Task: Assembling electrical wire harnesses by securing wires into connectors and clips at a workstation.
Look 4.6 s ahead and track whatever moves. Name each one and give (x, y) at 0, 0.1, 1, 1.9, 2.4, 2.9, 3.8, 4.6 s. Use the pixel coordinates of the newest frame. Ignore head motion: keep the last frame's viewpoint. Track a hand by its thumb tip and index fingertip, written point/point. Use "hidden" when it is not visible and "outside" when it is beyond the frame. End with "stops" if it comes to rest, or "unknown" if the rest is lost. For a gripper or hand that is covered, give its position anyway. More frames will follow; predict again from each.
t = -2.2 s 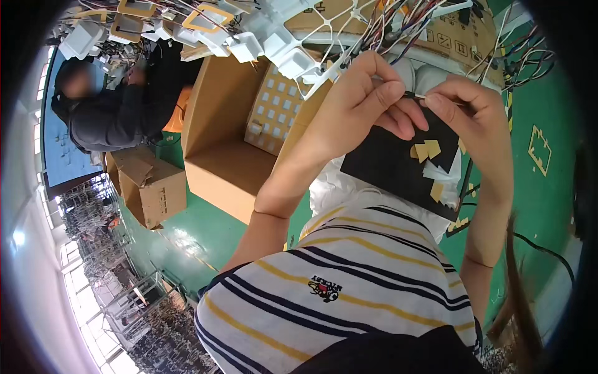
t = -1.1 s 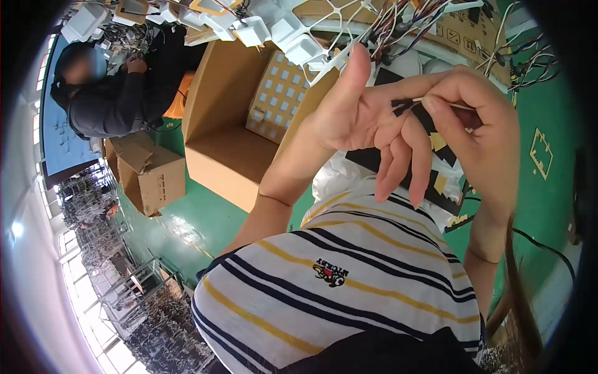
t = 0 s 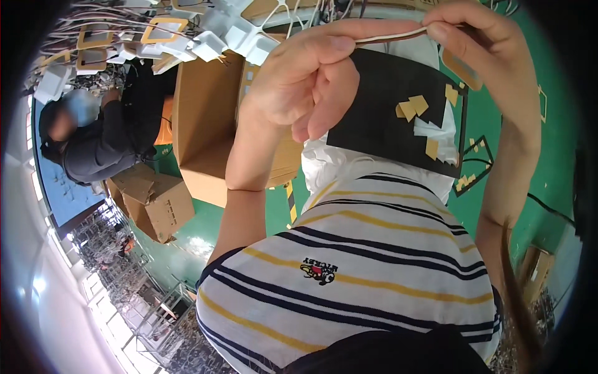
wire harness with black terminals: (391, 37) (396, 41) (432, 43) (428, 46) hidden hidden (437, 54) (370, 67)
white plastic cover with yellow rim: (461, 67) (463, 69) (472, 44) (469, 28) hidden hidden (442, 43) (410, 22)
small black foam patch: hidden hidden hidden (433, 87) (433, 79) (433, 71) (467, 38) (398, 51)
left hand: (338, 34)/(404, 34) (346, 46)/(411, 45) (420, 47)/(418, 44) (420, 59)/(420, 62) (432, 60)/(430, 60) (420, 49)/(424, 54) (426, 73)/(422, 74) (399, 65)/(385, 63)
right hand: (441, 30)/(434, 29) (440, 30)/(432, 32) (445, 63)/(450, 59) (440, 95)/(442, 91) (449, 90)/(444, 78) (439, 86)/(439, 78) (474, 47)/(470, 35) (435, 61)/(431, 44)

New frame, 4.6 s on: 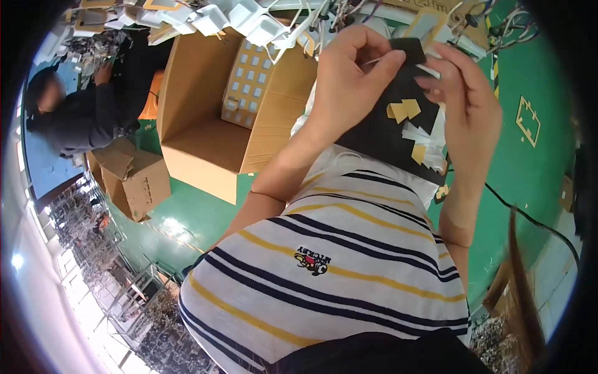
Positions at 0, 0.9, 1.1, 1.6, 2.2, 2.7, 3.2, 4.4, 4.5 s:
wire harness with black terminals: (376, 61) (361, 39) (373, 42) (355, 85) (339, 120) (466, 52) (485, 103) (369, 71) (377, 68)
white plastic cover with yellow rim: (425, 25) (427, 51) (427, 58) (428, 71) (427, 87) (397, 89) (381, 121) (356, 49) (365, 43)
small black foam patch: (407, 50) (394, 38) (395, 44) (391, 72) hidden hidden hidden hidden hidden
left hand: (406, 64)/(392, 59) (390, 44)/(383, 26) (385, 57)/(382, 33) (378, 83)/(375, 68) (433, 95)/(442, 82) (403, 101)/(414, 80) (409, 107)/(410, 87) (361, 34)/(367, 23) (363, 24)/(369, 14)
right hand: (443, 66)/(442, 50) (404, 53)/(402, 30) (402, 57)/(399, 31) (410, 95)/(404, 82) (435, 100)/(445, 68) (503, 41)/(477, 25) (416, 77)/(415, 67) (417, 73)/(406, 61) (397, 85)/(385, 74)

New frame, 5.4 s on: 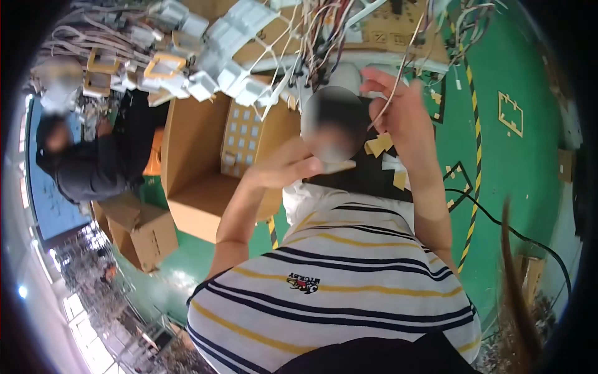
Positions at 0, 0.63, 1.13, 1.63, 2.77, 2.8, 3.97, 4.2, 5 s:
wire harness with black terminals: (397, 84) outside hidden hidden hidden hidden hidden hidden hidden
white plastic cover with yellow rim: (335, 161) (290, 150) (271, 88) stops
wire harness with black terminals: hidden (449, 21) (420, 96) (372, 134) (350, 113) (347, 112) (390, 109) (383, 116) (412, 90)
white plastic cover with yellow rim: hidden hidden hidden hidden (269, 122) (275, 123) (343, 135) (353, 140) (364, 130)
left hand: (324, 157)/(347, 136) (207, 10)/(232, 11) (396, 133)/(405, 136) (363, 147)/(359, 144) (252, 124)/(263, 114) (256, 124)/(268, 112) (326, 139)/(346, 123) (337, 149)/(354, 130) (361, 148)/(368, 137)
right hand: (414, 82)/(370, 95) (442, 44)/(447, 42) (488, 59)/(469, 54) (370, 131)/(370, 116) (358, 116)/(351, 106) (355, 115)/(348, 106) (385, 114)/(380, 105) (380, 123)/(371, 116) (361, 158)/(353, 113)

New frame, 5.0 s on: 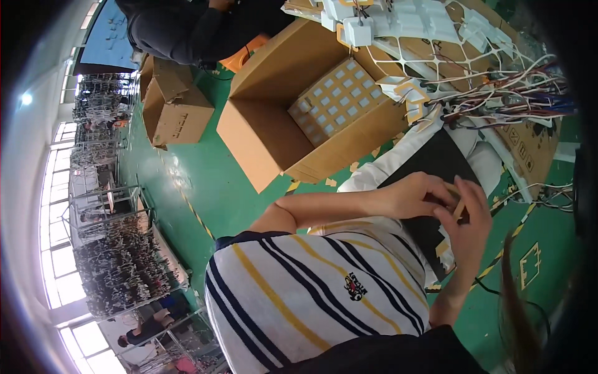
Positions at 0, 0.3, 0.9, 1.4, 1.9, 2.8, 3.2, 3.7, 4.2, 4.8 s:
wire harness with black terminals: (500, 199) (494, 191) (476, 168) (470, 189) (469, 190) (476, 182) (470, 196) (456, 201) (449, 207) (451, 203)
white plastic cover with yellow rim: (455, 199) (466, 198) hidden hidden hidden (491, 229) hidden hidden hidden hidden
left hand: (442, 210)/(451, 205) (443, 196)/(451, 193) (471, 154)/(475, 156) (464, 130)/(490, 179) (469, 136)/(495, 192) (460, 167)/(480, 182) (480, 193)/(485, 190) (477, 195)/(475, 200) (462, 191)/(464, 201) (461, 192)/(465, 199)
right hand: (437, 216)/(460, 181) (451, 219)/(474, 184) (488, 175)/(486, 178) (484, 194)/(483, 194) (477, 195)/(479, 197) (501, 196)/(501, 189) (491, 209)/(498, 211) (475, 230)/(481, 229) (461, 224)/(466, 220) (460, 218)/(462, 217)

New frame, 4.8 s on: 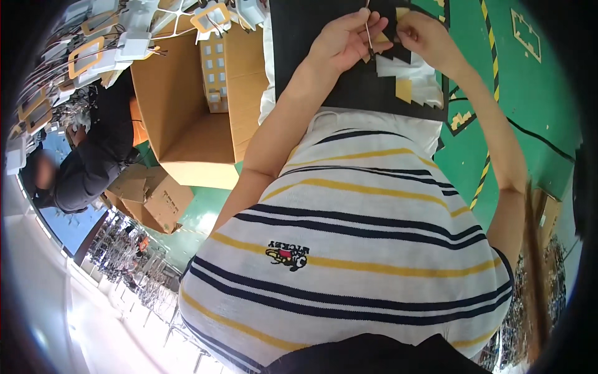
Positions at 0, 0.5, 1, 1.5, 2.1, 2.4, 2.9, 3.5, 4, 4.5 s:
wire harness with black terminals: (368, 33) (382, 21) outside outside outside outside outside outside (246, 61) (270, 109)
white plastic cover with yellow rim: hidden outside outside outside outside outside outside outside (313, 20) (332, 51)
small black foam patch: (396, 37) (402, 32) (473, 35) outside outside outside outside outside hidden hidden
left hand: (363, 13)/(377, 14) (380, 5)/(386, 8) outside/(374, 5) outside (278, 0)/outside outside outside outside (304, 11)/(289, 9) (340, 16)/(368, 23)
right hand: (401, 35)/(403, 32) (408, 27)/(404, 31) (487, 34)/(468, 8) outside outside unknown

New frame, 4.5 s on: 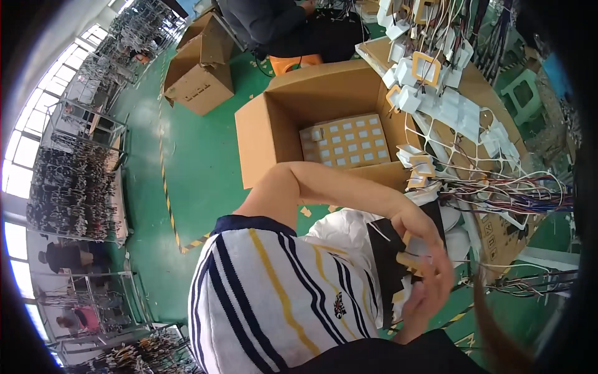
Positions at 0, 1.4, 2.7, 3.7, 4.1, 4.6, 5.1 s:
wire harness with black terminals: (381, 232) (439, 302) (406, 228) (523, 152) (525, 159) hidden hidden
white plastic cover with yellow rim: (418, 257) (342, 288) (422, 226) (432, 254) (440, 208) (442, 158) (442, 158)
wire harness with black terminals: hidden hidden hidden hidden (525, 243) (518, 297) (457, 288)
left hand: (440, 260)/(435, 269) (372, 293)/(383, 294) (443, 226)/(459, 210) (522, 181)/(508, 184) (481, 155)/(502, 120) (455, 295)/(454, 300) (401, 244)/(405, 244)
right hand: (410, 276)/(422, 253) (397, 294)/(400, 293) (441, 263)/(443, 245) (501, 262)/(510, 278) (509, 245)/(525, 263) (506, 302)/(500, 294) (458, 313)/(457, 316)

